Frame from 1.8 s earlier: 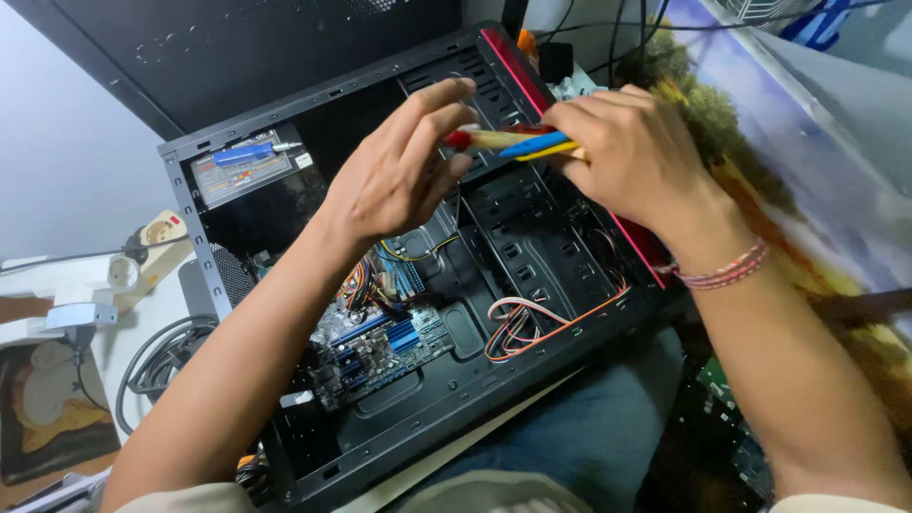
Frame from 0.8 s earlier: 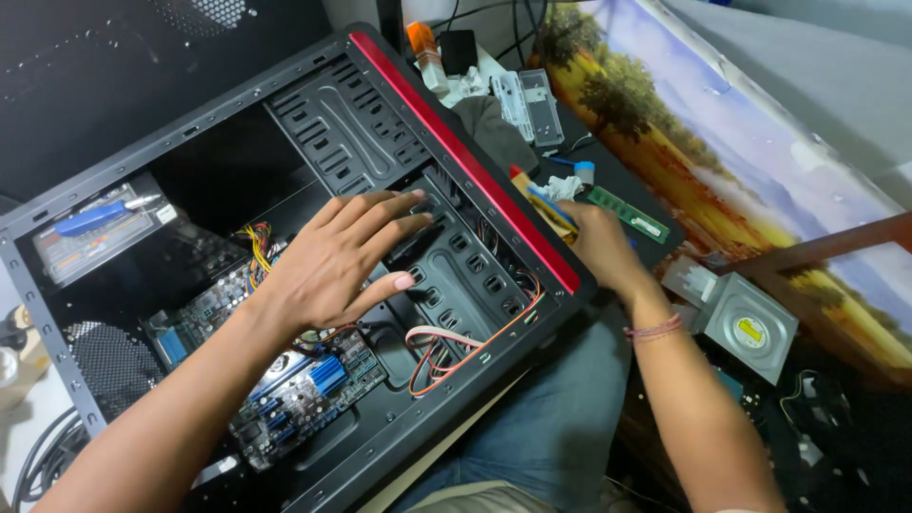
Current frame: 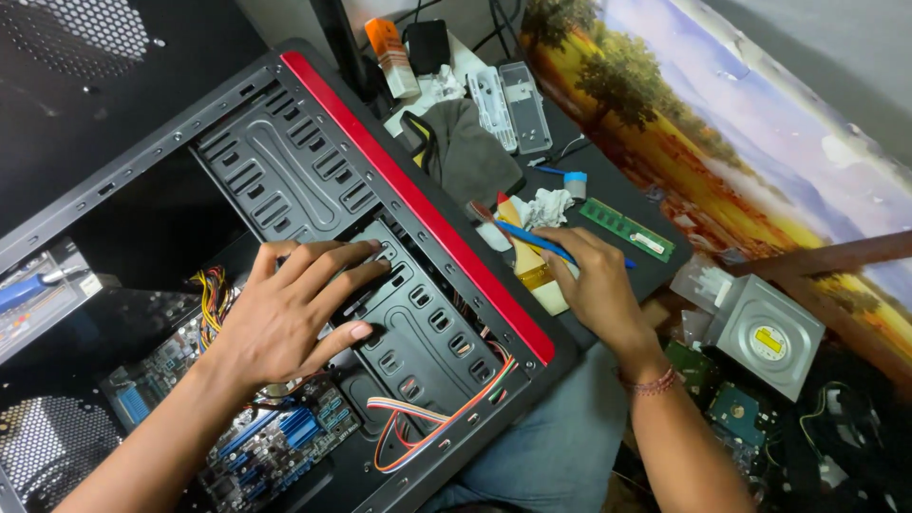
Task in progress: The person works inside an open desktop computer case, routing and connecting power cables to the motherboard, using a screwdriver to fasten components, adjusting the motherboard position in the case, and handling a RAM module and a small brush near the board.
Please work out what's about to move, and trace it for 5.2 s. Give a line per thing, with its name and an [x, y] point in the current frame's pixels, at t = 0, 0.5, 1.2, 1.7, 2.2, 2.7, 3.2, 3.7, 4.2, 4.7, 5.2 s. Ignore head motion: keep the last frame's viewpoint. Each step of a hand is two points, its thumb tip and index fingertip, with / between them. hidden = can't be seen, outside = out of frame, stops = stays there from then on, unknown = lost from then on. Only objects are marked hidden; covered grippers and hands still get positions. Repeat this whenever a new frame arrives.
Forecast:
bunch of small brushes with blue and yellow handles: [530, 245] [508, 251] hidden hidden hidden hidden hidden hidden hidden hidden hidden
bundle of multicolored power supply cables: [214, 304] [214, 304] [214, 304] [232, 391] [234, 400] [215, 395] [197, 348] [226, 330] [219, 316] [225, 314] [232, 303]
left hand: [370, 325]/[380, 262] [287, 317]/[279, 303] [187, 422]/[216, 382] [225, 369]/[222, 370] [221, 376]/[215, 378] [188, 425]/[207, 357] [205, 366]/[170, 327] [241, 343]/[182, 304] [245, 360]/[210, 331] [246, 329]/[231, 320] [280, 322]/[283, 304]
right hand: [545, 255]/[541, 231] [526, 260]/[523, 241] [197, 456]/[157, 422] [232, 361]/[227, 345] [247, 371]/[229, 348] [250, 370]/[230, 348] [144, 384]/[153, 326] [219, 369]/[164, 330] [234, 347]/[181, 343] [235, 353]/[202, 344] [227, 389]/[205, 372]

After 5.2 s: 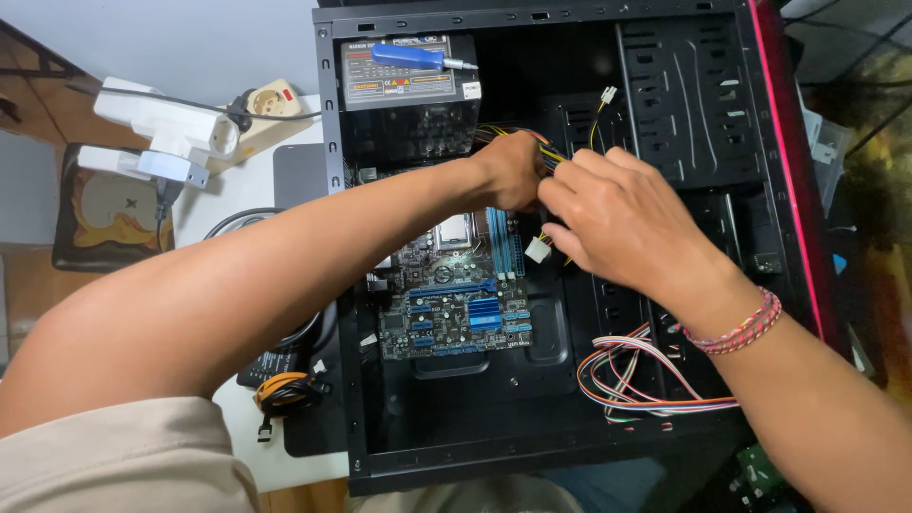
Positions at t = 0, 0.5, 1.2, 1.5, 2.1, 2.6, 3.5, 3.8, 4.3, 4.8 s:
blue-handled screwdriver: [419, 58] [419, 58] [419, 58] [419, 58] [419, 58] [419, 58] [419, 58] [422, 49] [423, 79] [293, 109]
bundle of multicolored power supply cables: [549, 160] [577, 186] [576, 178] [583, 186] [593, 173] [589, 175] [533, 162] [553, 179] [544, 184] [558, 177]
left hand: [534, 202]/[537, 189] [526, 189]/[522, 177] [562, 179]/[522, 191] [576, 168]/[533, 178] [575, 144]/[556, 150] [555, 181]/[544, 172] [389, 110]/[387, 44] [389, 84]/[415, 44] [399, 91]/[412, 61] [324, 132]/[260, 116]
right hand: [549, 235]/[561, 208] [544, 254]/[552, 256] [531, 244]/[532, 237] [528, 252]/[530, 245] [548, 278]/[552, 276] [540, 249]/[546, 251] [522, 179]/[528, 165] [532, 143]/[535, 121] [500, 153]/[494, 122] [604, 98]/[605, 84]

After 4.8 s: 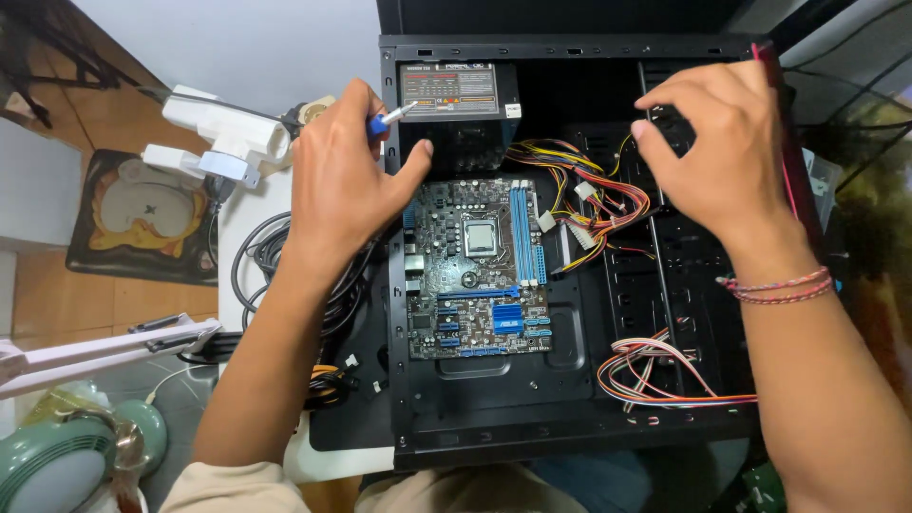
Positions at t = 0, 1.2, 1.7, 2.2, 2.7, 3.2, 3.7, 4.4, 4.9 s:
blue-handled screwdriver: [380, 123] [400, 143] [394, 162] [486, 185] [492, 205] [494, 208] [491, 210] [506, 207] [517, 205]
bundle of multicolored power supply cables: [589, 192] [589, 192] [589, 192] [591, 190] [586, 197] [592, 192] [594, 186] [590, 171] [572, 163]
left hand: [422, 142]/[373, 126] [397, 173]/[386, 156] [401, 192]/[380, 172] [497, 197]/[483, 179] [498, 212]/[478, 200] [492, 219]/[478, 201] [489, 219]/[475, 200] [500, 220]/[477, 196] [506, 212]/[499, 192]
right hand: [648, 128]/[651, 117] [765, 226]/[735, 108] [754, 211]/[739, 102] [545, 245]/[551, 242] [547, 262]/[561, 267] [556, 265]/[567, 264] [597, 289]/[583, 265] [552, 246]/[557, 235] [530, 216]/[540, 204]

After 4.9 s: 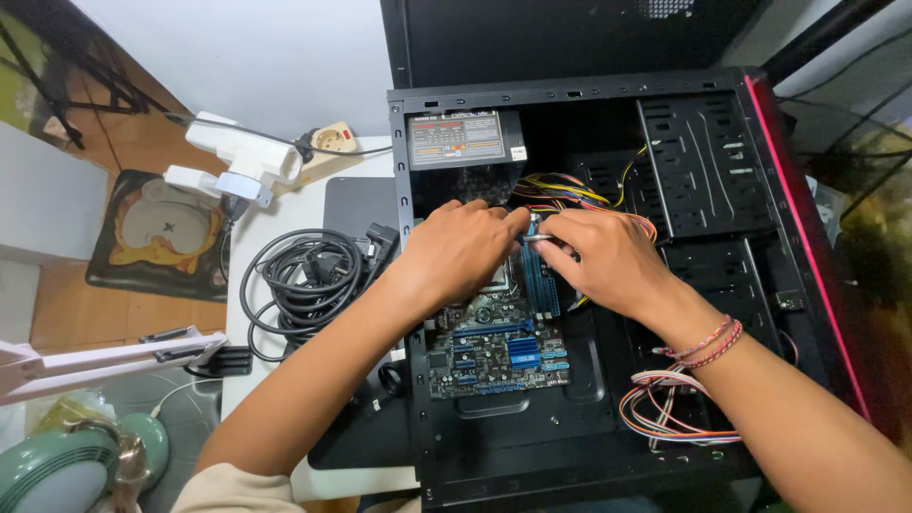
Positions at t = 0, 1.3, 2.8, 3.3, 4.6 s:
blue-handled screwdriver: [524, 238] [562, 303] [560, 312] hidden [560, 313]
left hand: [515, 246]/[508, 227] [524, 270]/[528, 238] [514, 292]/[512, 270] [522, 273]/[519, 273] [529, 265]/[517, 266]
right hand: [538, 250]/[547, 238] [555, 313]/[555, 299] [563, 326]/[557, 314] [547, 322]/[559, 309] [554, 326]/[563, 307]

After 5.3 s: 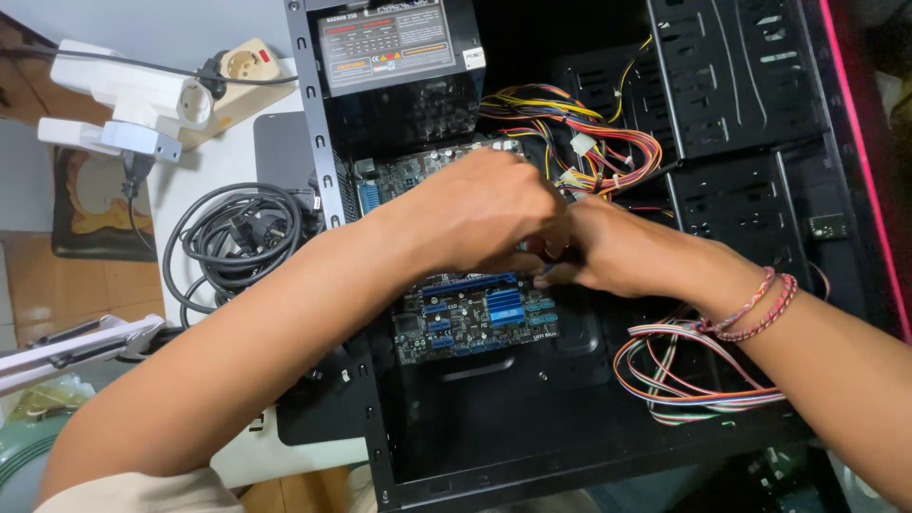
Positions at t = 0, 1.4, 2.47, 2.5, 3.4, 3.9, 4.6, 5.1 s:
left hand: [531, 261]/[528, 240] [540, 249]/[515, 250] [541, 252]/[516, 247] [542, 253]/[519, 245] [530, 244]/[506, 239] [544, 247]/[506, 247] [549, 244]/[525, 243] [541, 247]/[516, 250]
right hand: [542, 287]/[534, 258] [544, 280]/[539, 249] [545, 284]/[545, 244] [544, 286]/[545, 248] [539, 277]/[546, 245] [537, 286]/[540, 251] [547, 270]/[546, 231] [546, 281]/[543, 239]

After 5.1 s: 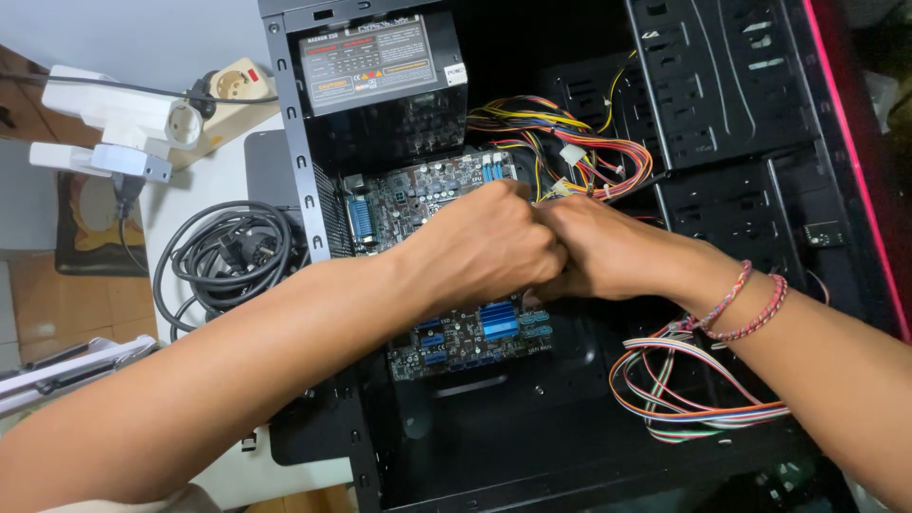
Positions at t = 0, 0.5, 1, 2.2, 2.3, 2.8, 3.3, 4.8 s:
left hand: [534, 266]/[508, 270] [531, 267]/[508, 271] [527, 263]/[506, 267] [534, 276]/[508, 266] [528, 261]/[505, 263] [535, 265]/[505, 266] [585, 265]/[545, 242] [542, 272]/[532, 253]
right hand: [540, 300]/[536, 257] [539, 289]/[536, 260] [540, 292]/[538, 267] [543, 294]/[548, 261] [552, 289]/[555, 267] [543, 292]/[545, 257] [553, 279]/[537, 257] [626, 181]/[616, 163]

